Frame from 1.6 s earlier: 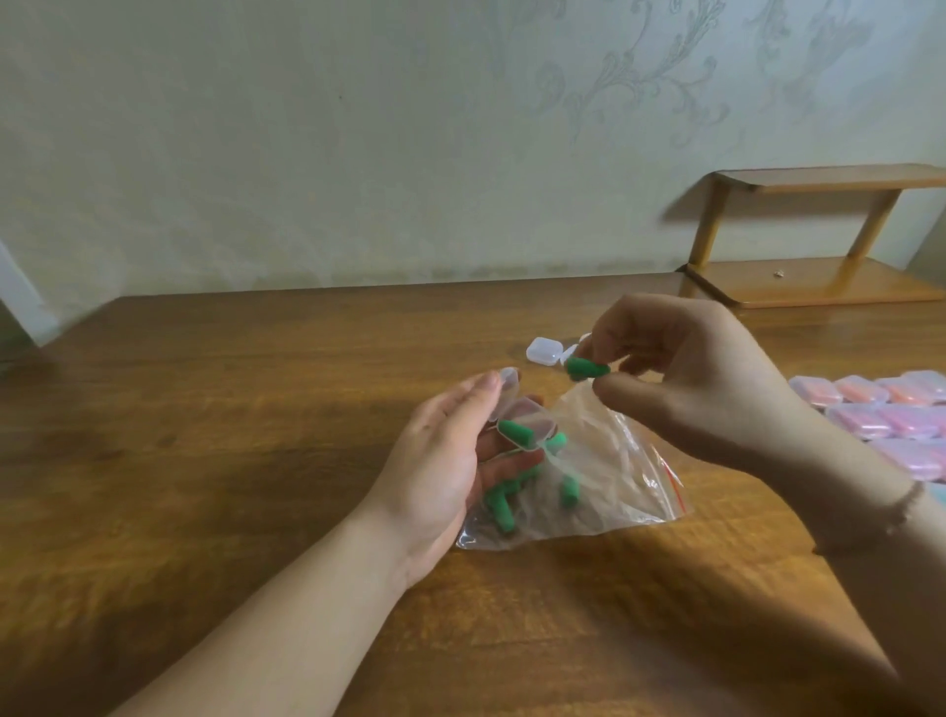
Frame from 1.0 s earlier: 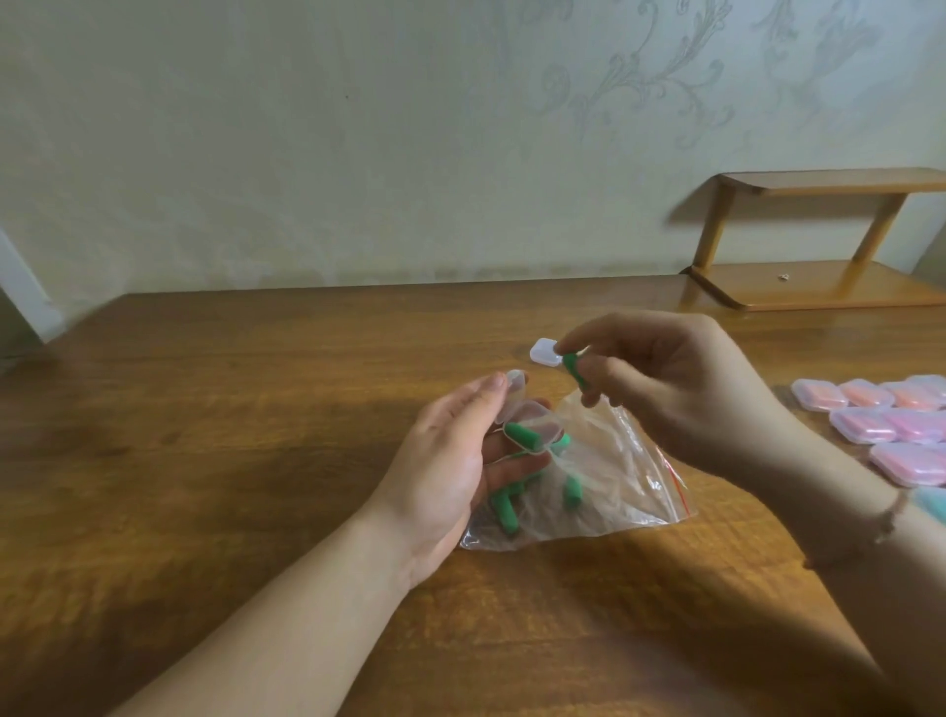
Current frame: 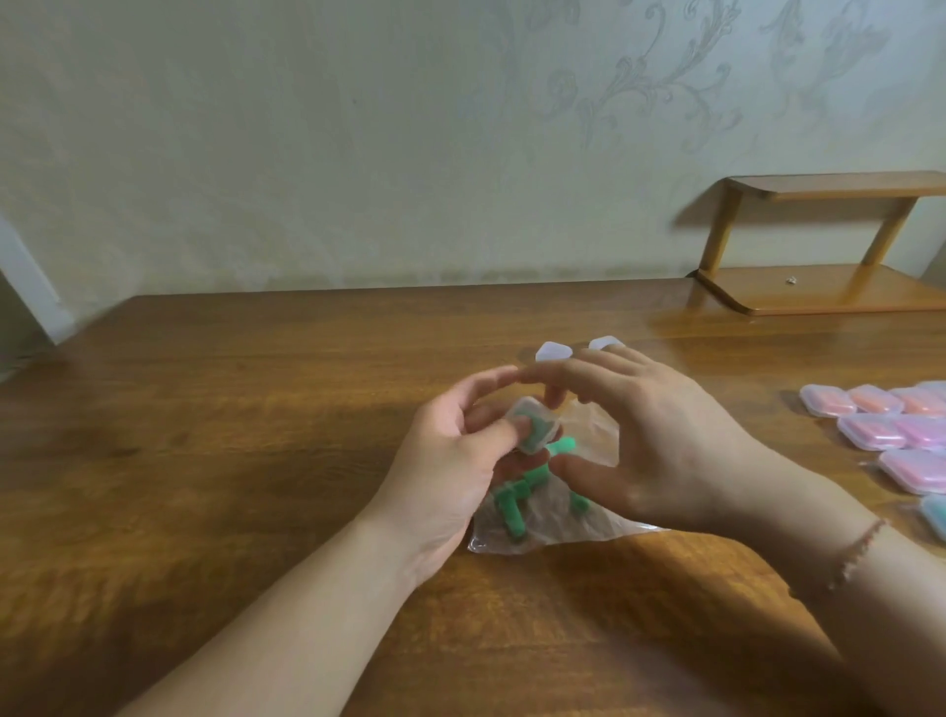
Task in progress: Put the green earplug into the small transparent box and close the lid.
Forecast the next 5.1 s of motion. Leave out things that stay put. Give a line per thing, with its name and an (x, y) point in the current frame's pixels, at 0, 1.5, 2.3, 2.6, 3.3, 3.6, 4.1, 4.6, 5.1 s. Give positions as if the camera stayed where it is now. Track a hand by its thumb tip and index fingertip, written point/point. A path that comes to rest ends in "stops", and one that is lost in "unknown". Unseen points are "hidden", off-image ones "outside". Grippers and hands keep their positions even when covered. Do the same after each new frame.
clear zip bag: (553, 503) (553, 503) (633, 478) (555, 510) (577, 517) (577, 517) (577, 517) (577, 517) (554, 509)
small transparent box: (531, 424) outside outside outside hidden hidden hidden hidden hidden
small transparent box: (584, 362) (584, 362) (584, 362) (594, 373) (613, 439) (607, 379) (574, 395) (586, 398) (480, 369)
left hand: (533, 415)/(524, 365) outside (658, 502)/(625, 362) (515, 534)/(581, 364) (557, 385)/(576, 363) (561, 351)/(583, 347) (567, 380)/(577, 356) (594, 406)/(584, 346) (468, 350)/(509, 346)
right hand: (552, 460)/(515, 377) outside (590, 365)/(580, 319) (585, 368)/(563, 343) (595, 463)/(573, 418) (624, 407)/(626, 309) (595, 406)/(608, 404) (612, 375)/(605, 373) (571, 490)/(563, 476)

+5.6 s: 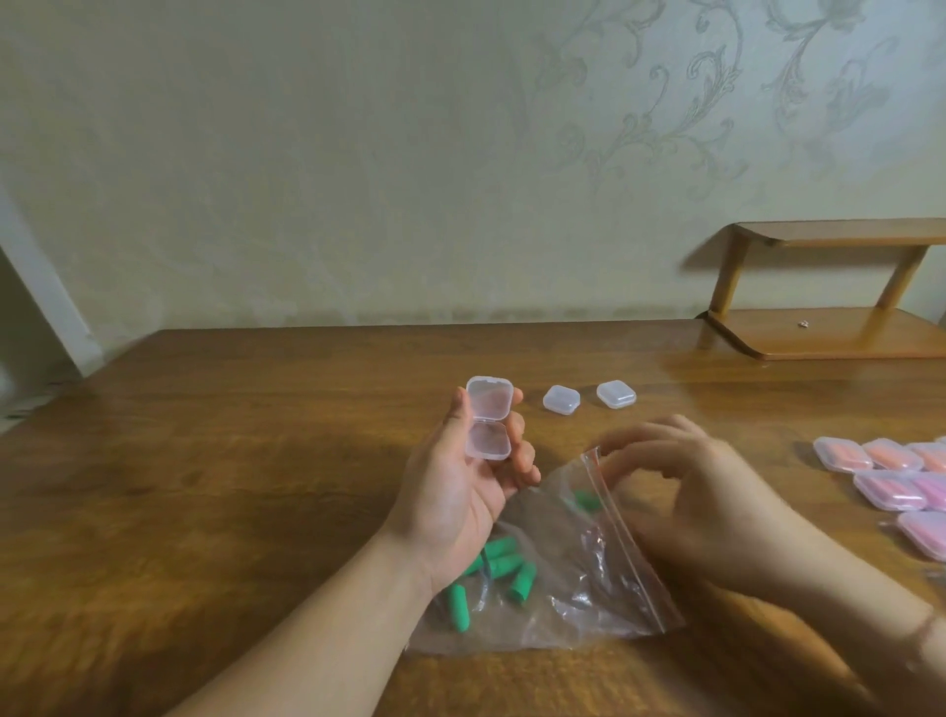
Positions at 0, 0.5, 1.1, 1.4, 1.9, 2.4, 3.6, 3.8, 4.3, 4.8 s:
clear zip bag: (553, 568) (627, 586) (627, 586) (627, 586) (627, 586) (620, 576) (632, 593) stops
small transparent box: (489, 418) (531, 437) (568, 442) (572, 445) (530, 438) (529, 443) (556, 451) (565, 454) (569, 453) (575, 454)
green foam earplug: (587, 501) (697, 424) (595, 458) (581, 469) (526, 457) (527, 461) (565, 463) (560, 473) (565, 474) (570, 475)
green foam earplug: hidden hidden hidden hidden (572, 585) (572, 585) (721, 461) (691, 458) (616, 454) (593, 468)
left hand: (468, 386)/(525, 399) (512, 400)/(569, 417) (559, 427)/(594, 412) (563, 431)/(610, 416) (509, 417)/(547, 398) (502, 418)/(543, 408) (538, 427)/(575, 411) (538, 432)/(582, 419) (545, 437)/(584, 422) (546, 442)/(589, 423)
right hand: (588, 511)/(584, 491) (688, 433)/(694, 426) (588, 484)/(586, 466) (574, 494)/(579, 468) (701, 509)/(700, 508) (613, 578)/(578, 533) (725, 496)/(728, 460) (697, 476)/(687, 457) (620, 469)/(584, 429) (603, 478)/(596, 443)

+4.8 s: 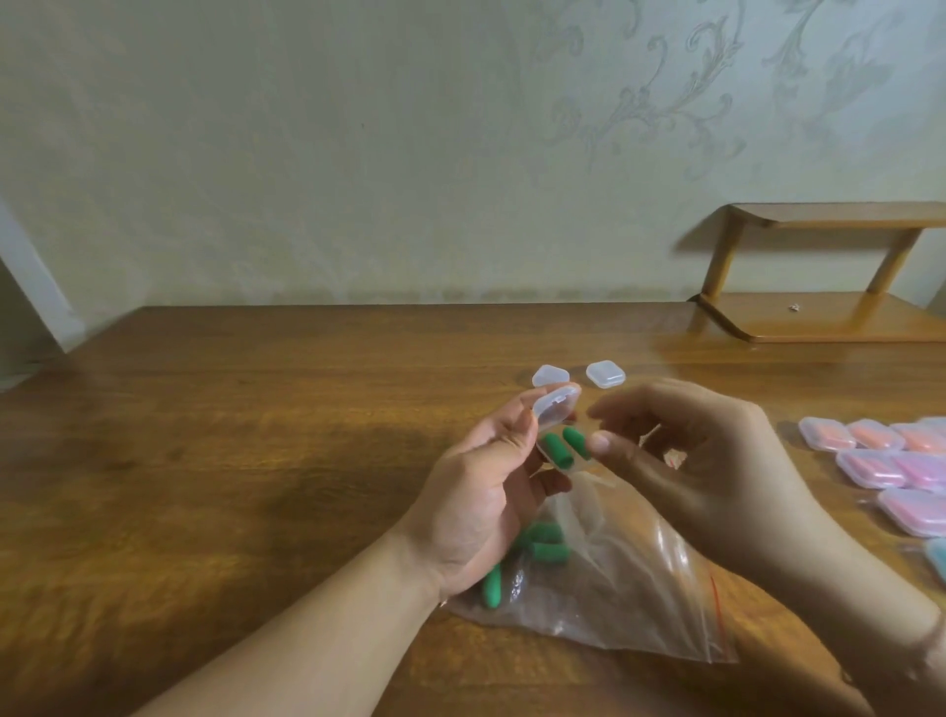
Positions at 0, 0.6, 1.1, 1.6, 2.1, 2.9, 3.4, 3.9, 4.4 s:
small transparent box: (560, 427) (590, 431) (760, 442) outside outside outside hidden hidden hidden
small transparent box: (605, 374) (605, 374) (605, 374) (605, 374) (605, 374) (610, 374) (592, 385) (612, 394) (589, 405)
left hand: (533, 418)/(576, 399) (576, 452)/(572, 402) (693, 483)/(668, 394) outside outside (571, 433)/(566, 430) (557, 362)/(628, 391) (613, 400)/(629, 378) (609, 415)/(612, 385)
right hand: (587, 451)/(582, 418) (601, 433)/(603, 392) (703, 453)/(705, 401) outside outside (590, 388)/(599, 346) (607, 399)/(592, 315) (625, 421)/(613, 366) (621, 423)/(625, 415)

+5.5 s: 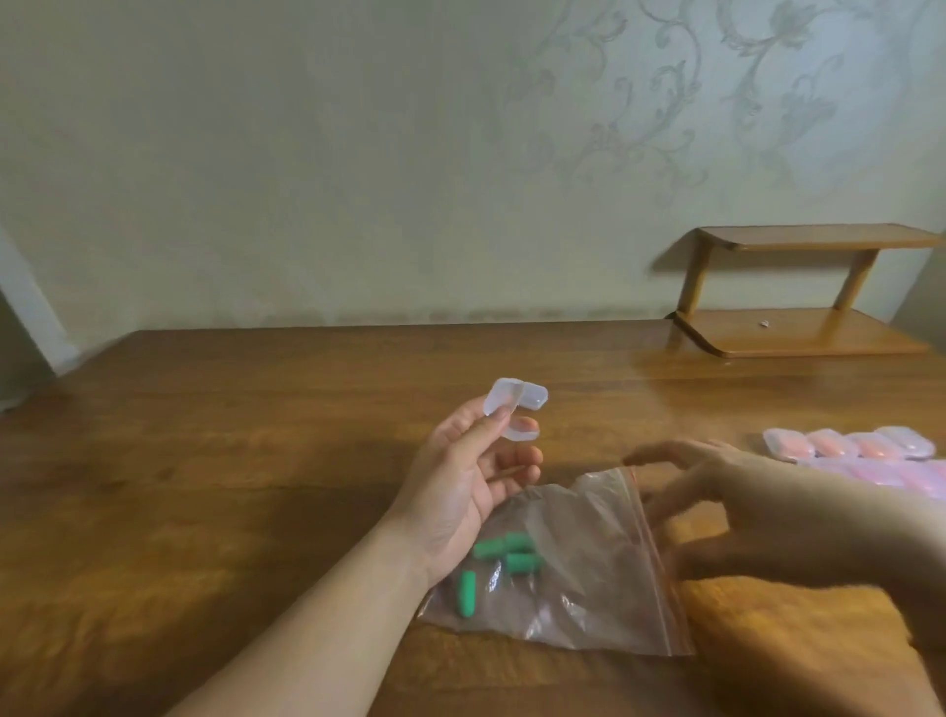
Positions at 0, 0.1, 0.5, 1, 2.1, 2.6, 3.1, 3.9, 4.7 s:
clear zip bag: (569, 569) (571, 561) (546, 564) (553, 559) (578, 551) (567, 549) (565, 544) (552, 546) (580, 531)
small transparent box: (510, 411) (509, 411) (504, 407) (510, 416) (526, 427) (503, 436) (503, 439) (493, 438) (513, 423)
left hand: (516, 411)/(531, 399) (512, 413)/(525, 401) (506, 405)/(521, 399) (500, 411)/(528, 402) (524, 420)/(542, 396) (499, 430)/(511, 398) (500, 435)/(515, 403) (490, 431)/(504, 404) (520, 426)/(517, 382)
right hand: (649, 572)/(620, 553) (608, 545)/(585, 531) (545, 532)/(538, 509) (524, 546)/(526, 516) (575, 520)/(557, 515) (529, 554)/(528, 516) (529, 552)/(539, 528) (515, 531)/(516, 523) (641, 426)/(645, 428)

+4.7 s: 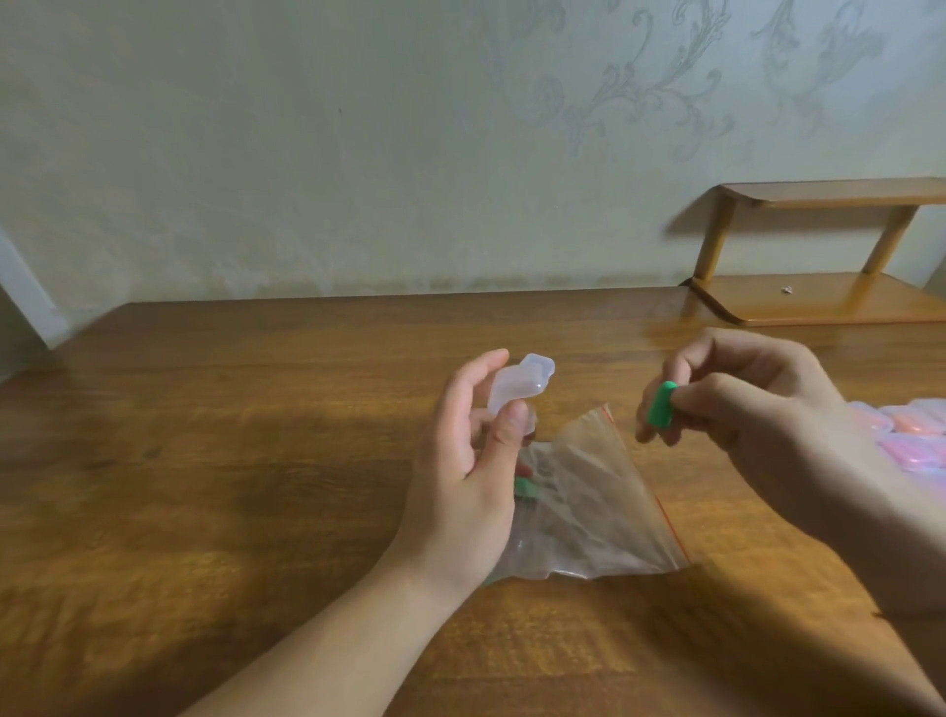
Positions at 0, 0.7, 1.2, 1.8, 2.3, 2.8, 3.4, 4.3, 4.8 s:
clear zip bag: (588, 510) (588, 510) (561, 508) (556, 517) (549, 514) (581, 539) stops
small transparent box: (514, 396) (554, 408) (499, 412) (499, 426) (499, 427) (507, 419) (544, 435) (549, 446) (551, 448)
green foam earplug: (662, 404) (567, 429) (509, 435) (510, 447) (510, 447) (519, 449) (555, 453) (551, 472) (542, 455)
green foam earplug: hidden hidden (521, 489) (521, 489) (584, 442) (664, 383) (572, 448) (560, 460) (563, 461)
left hand: (523, 400)/(520, 352) (555, 432)/(557, 375) (501, 412)/(506, 366) (502, 420)/(515, 377) (500, 420)/(513, 379) (516, 416)/(528, 370) (542, 417)/(566, 400) (560, 439)/(569, 394) (566, 463)/(582, 384)
right hand: (658, 399)/(663, 401) (597, 422)/(574, 411) (601, 508)/(582, 490) (538, 503)/(541, 476) (529, 488)/(530, 457) (663, 402)/(666, 380) (577, 455)/(561, 428) (571, 455)/(574, 458) (564, 454)/(566, 454)

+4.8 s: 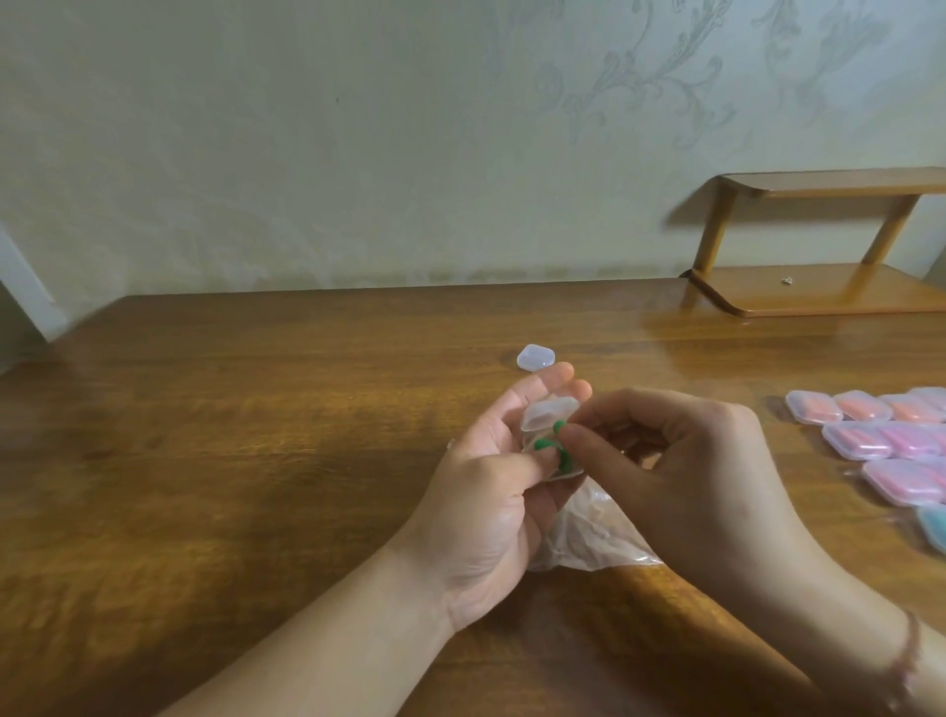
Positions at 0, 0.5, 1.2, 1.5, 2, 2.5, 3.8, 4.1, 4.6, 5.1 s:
clear zip bag: (588, 535) (588, 535) (588, 535) (588, 535) (588, 535) (588, 535) (588, 535) (588, 535) (654, 559) (661, 569)
small transparent box: (551, 435) (546, 438) (544, 445) (540, 444) (538, 444) (582, 416) hidden outside hidden hidden
small transparent box: (535, 356) (535, 356) (535, 356) (535, 356) (535, 356) hidden hidden (536, 359) (573, 382) (556, 410)
green foam earplug: (542, 442) (545, 454) (535, 467) (529, 452) hidden hidden hidden hidden hidden hidden
left hand: (566, 450)/(582, 371) (549, 429)/(562, 362) (551, 424)/(568, 371) (554, 453)/(567, 376) (554, 443)/(556, 358) (628, 459)/(588, 336) (656, 366)/(663, 331) (547, 370)/(550, 307) (594, 383)/(600, 314) (580, 409)/(556, 322)
right hand: (565, 440)/(566, 440) (581, 450)/(549, 429) (566, 475)/(553, 463) (568, 479)/(569, 470) (548, 478)/(543, 445) (595, 413)/(580, 376) outside (637, 381)/(629, 357) (618, 390)/(603, 377) (586, 414)/(584, 403)

